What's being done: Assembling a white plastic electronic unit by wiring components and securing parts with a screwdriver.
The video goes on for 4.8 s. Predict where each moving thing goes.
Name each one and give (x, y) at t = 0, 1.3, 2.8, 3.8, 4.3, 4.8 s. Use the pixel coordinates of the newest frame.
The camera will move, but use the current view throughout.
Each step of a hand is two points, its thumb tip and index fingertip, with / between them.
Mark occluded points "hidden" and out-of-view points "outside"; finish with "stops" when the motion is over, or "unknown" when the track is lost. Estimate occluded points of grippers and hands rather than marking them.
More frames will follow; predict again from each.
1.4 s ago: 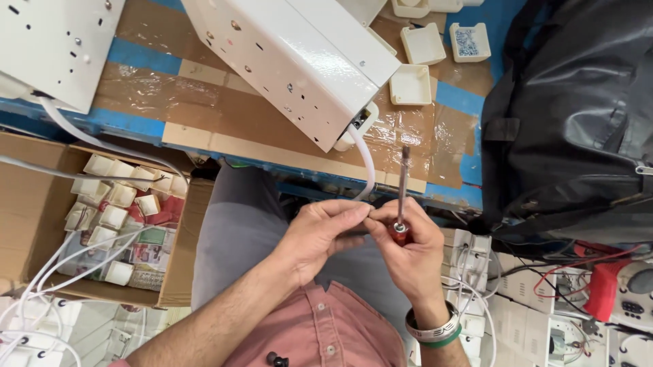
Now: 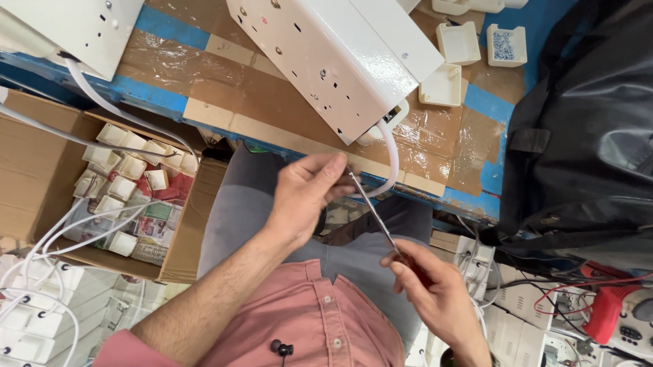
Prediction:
red-handled screwdriver: (392, 243) (433, 220) (428, 204) (426, 195) stops
left hand: (334, 160)/(348, 161) (386, 186)/(366, 131) (378, 190)/(358, 137) (374, 189)/(360, 139) (391, 207)/(360, 145) (390, 208)/(361, 144)
right hand: (399, 268)/(397, 243) (431, 240)/(436, 217) (427, 225)/(430, 201) (429, 216)/(436, 194) (434, 212)/(435, 186) (435, 213)/(431, 189)

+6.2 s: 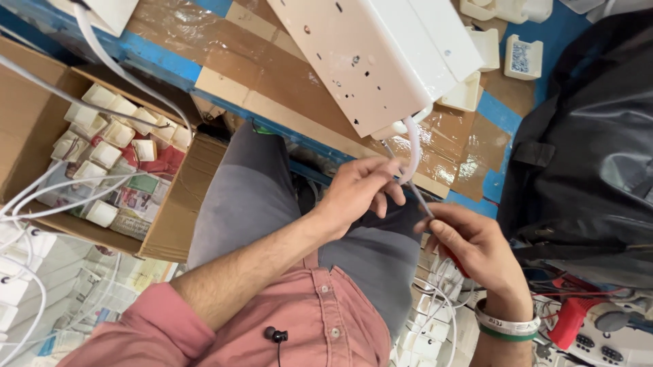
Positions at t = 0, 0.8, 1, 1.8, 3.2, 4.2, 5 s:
red-handled screwdriver: (425, 207) (425, 215) (424, 216) (432, 208) (432, 218) (426, 223) (426, 225)
white electronic unit with cable: (372, 47) (372, 47) (372, 47) (372, 47) (372, 47) (370, 17) (367, 19)
left hand: (389, 163)/(400, 175) (395, 158)/(394, 180) (398, 160)/(397, 181) (402, 153)/(404, 172) (394, 166)/(397, 178) (498, 52)/(475, 29) (502, 52)/(471, 34)
right hand: (437, 225)/(428, 209) (457, 246)/(441, 242) (453, 245)/(435, 246) (441, 242)/(454, 229) (437, 245)/(456, 230) (434, 246)/(438, 242) (438, 244)/(439, 241)

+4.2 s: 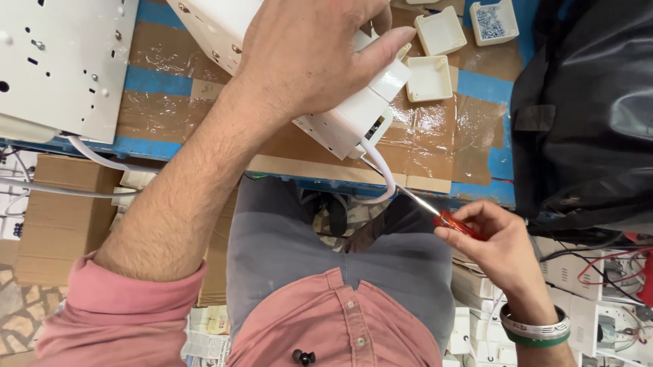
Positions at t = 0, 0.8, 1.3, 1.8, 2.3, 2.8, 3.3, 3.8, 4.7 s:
red-handled screwdriver: (428, 208) (430, 210) (429, 209) (424, 209) (426, 209) (427, 207) (460, 192) (476, 176) (462, 179)
white electronic unit with cable: (286, 53) (284, 55) (285, 55) (282, 54) (283, 52) (281, 47) (280, 37) (277, 34) (274, 37)
right hand: (443, 229)/(447, 223) (446, 226)/(448, 222) (445, 226)/(446, 222) (448, 223)/(446, 224) (440, 229)/(445, 223) (441, 233)/(444, 219) (472, 221)/(482, 202) (482, 196)/(497, 176) (480, 199)/(480, 190)

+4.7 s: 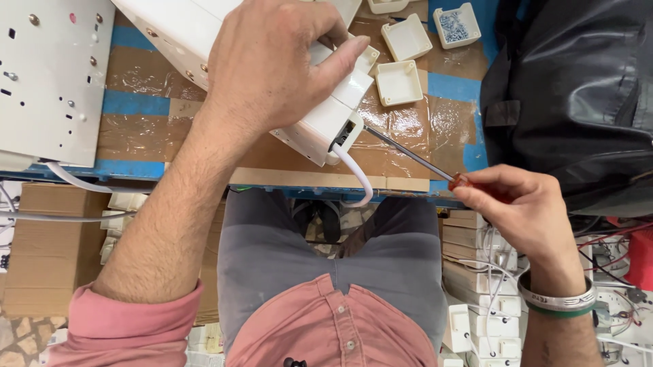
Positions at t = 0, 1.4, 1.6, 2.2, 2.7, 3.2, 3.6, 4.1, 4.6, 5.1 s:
white electronic unit with cable: (243, 56) (260, 38) (264, 39) (265, 41) (261, 41) (254, 41) (252, 41) (252, 39) (254, 35) (249, 35)
left hand: (353, 48)/(330, 48) (364, 32)/(348, 32) (356, 33)/(345, 31) (349, 24)/(338, 23) (350, 23)/(336, 23) (348, 25)/(331, 26) (347, 27)/(332, 28) (346, 28)/(330, 30) (340, 31)/(325, 38) (342, 37)/(326, 42)
right hand: (460, 193)/(461, 184) (456, 195)/(460, 183) (466, 186)/(466, 170) (461, 190)/(461, 182) (460, 193)/(464, 182) (459, 187)/(454, 184) (456, 189)/(454, 183) (456, 197)/(466, 182) (457, 193)/(467, 167) (455, 199)/(461, 183)

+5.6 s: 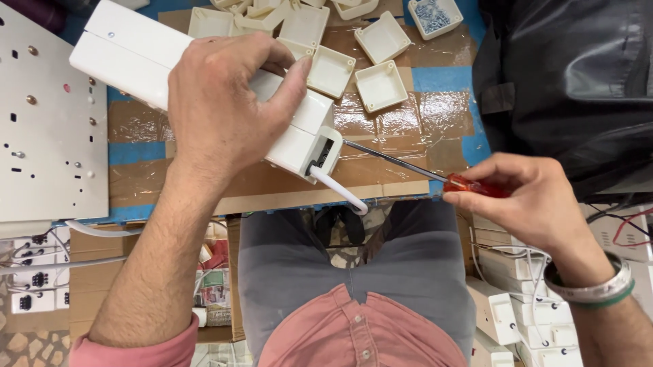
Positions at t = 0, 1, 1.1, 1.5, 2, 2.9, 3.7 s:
white electronic unit with cable: (204, 85) (210, 86) (212, 84) (221, 81) (225, 85) (229, 87) (222, 85)
left hand: (296, 66)/(279, 78) (306, 66)/(288, 76) (311, 66)/(292, 74) (336, 150)/(327, 76) (333, 149)/(325, 91) (331, 143)/(329, 93) (331, 143)/(328, 89)

